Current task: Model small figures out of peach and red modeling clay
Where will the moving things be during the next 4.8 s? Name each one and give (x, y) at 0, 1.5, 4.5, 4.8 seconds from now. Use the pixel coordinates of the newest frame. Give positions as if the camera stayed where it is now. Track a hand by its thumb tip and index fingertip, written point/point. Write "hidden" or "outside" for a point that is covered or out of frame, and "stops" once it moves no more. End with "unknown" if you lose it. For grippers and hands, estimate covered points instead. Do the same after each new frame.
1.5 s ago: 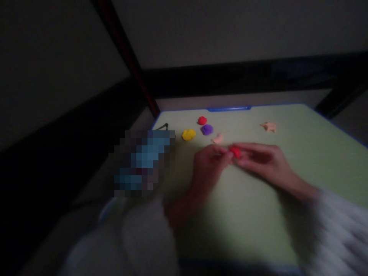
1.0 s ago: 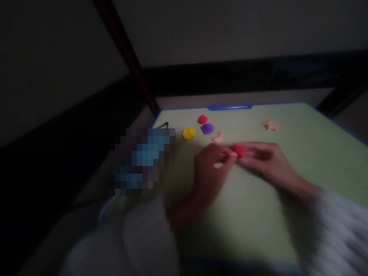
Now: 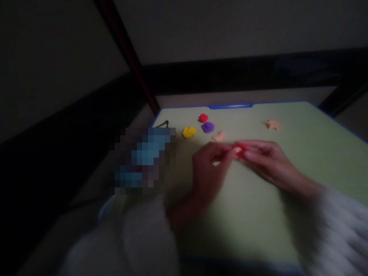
left hand: (239, 152)/(234, 152) (236, 152)/(229, 150) (232, 148)/(233, 149) (230, 148)/(234, 149)
right hand: (243, 156)/(238, 144) (244, 152)/(240, 143) (239, 165)/(234, 140) (242, 157)/(240, 136)

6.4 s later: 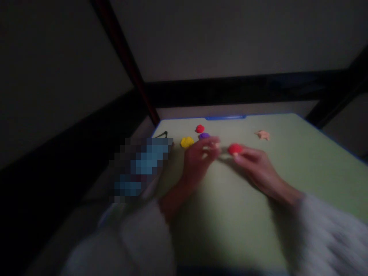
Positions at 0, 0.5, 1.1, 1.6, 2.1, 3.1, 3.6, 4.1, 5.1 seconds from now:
red-capped clay mushroom with peach stem: (235, 150) (229, 155) (230, 156) (231, 158) (246, 145) (273, 140) (276, 139) (273, 140) (272, 141)
left hand: (221, 151)/(218, 141) (231, 162)/(234, 149) (232, 165)/(232, 146) (234, 167)/(237, 152) (226, 159)/(226, 143) (224, 160)/(227, 148) (225, 161)/(230, 150) (225, 162)/(229, 151) (226, 162)/(230, 154)
right hand: (233, 157)/(231, 155) (227, 164)/(227, 166) (228, 163)/(227, 164) (228, 165)/(227, 162) (241, 151)/(240, 148) (269, 145)/(271, 147) (273, 142)/(276, 145) stops

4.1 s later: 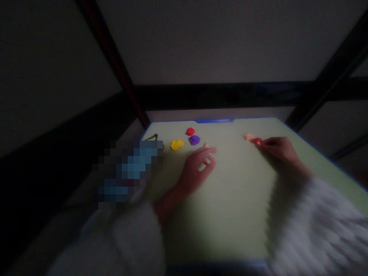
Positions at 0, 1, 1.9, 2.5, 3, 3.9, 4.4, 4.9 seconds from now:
left hand: (214, 163)/(218, 153) (215, 163)/(218, 156) (216, 164)/(220, 157) (216, 164)/(220, 156) (216, 164)/(220, 158) (213, 162)/(217, 157) (202, 156)/(208, 146) (209, 152)/(211, 146)

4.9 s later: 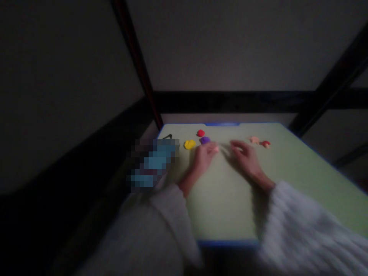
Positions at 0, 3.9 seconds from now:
lump of peach clay: (216, 150) (222, 160)
right hand: (232, 148)/(229, 144) (219, 165)/(225, 163)

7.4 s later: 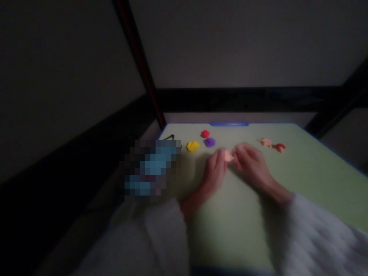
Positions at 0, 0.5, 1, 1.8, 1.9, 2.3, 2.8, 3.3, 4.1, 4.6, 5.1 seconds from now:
lump of peach clay: (228, 156) (230, 161) (231, 162) (228, 156) (230, 160) (231, 161) (229, 158) (233, 160) (214, 152) (217, 158) (219, 158)
left hand: (223, 150)/(228, 161) (227, 154)/(228, 166) (230, 154)/(231, 164) (223, 150)/(227, 161) (227, 153)/(229, 164) (231, 155)/(230, 165) (227, 153)/(230, 162) (228, 154)/(229, 164) (215, 157)/(216, 147) (220, 161)/(221, 156) (225, 156)/(222, 158)
right hand: (235, 145)/(237, 159) (231, 151)/(234, 166) (232, 155)/(235, 166) (236, 145)/(239, 164) (232, 150)/(234, 166) (232, 152)/(236, 165) (241, 146)/(243, 161) (240, 148)/(243, 161) (234, 148)/(231, 146) (232, 150)/(233, 154) (236, 147)/(237, 156)

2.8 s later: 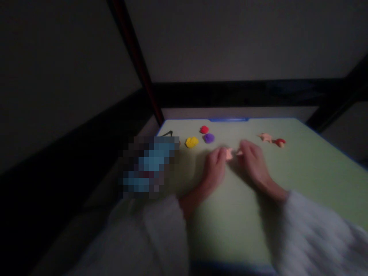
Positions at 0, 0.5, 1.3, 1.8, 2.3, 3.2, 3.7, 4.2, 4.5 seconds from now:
lump of peach clay: (229, 154) (232, 156) (213, 148) (217, 154) (218, 153) (221, 152) (227, 146) (230, 151) (228, 153)
left hand: (226, 149)/(229, 158) (228, 150)/(229, 160) (215, 153)/(216, 143) (219, 157)/(220, 152) (225, 152)/(221, 154) (222, 143)/(226, 151) (227, 147)/(228, 143) (228, 148)/(231, 154) (227, 148)/(227, 156)
right hand: (241, 141)/(243, 157) (240, 143)/(243, 157) (233, 144)/(230, 142) (232, 146)/(232, 150) (236, 143)/(236, 152) (230, 147)/(234, 159) (230, 147)/(230, 144) (227, 154)/(232, 158) (228, 155)/(230, 163)

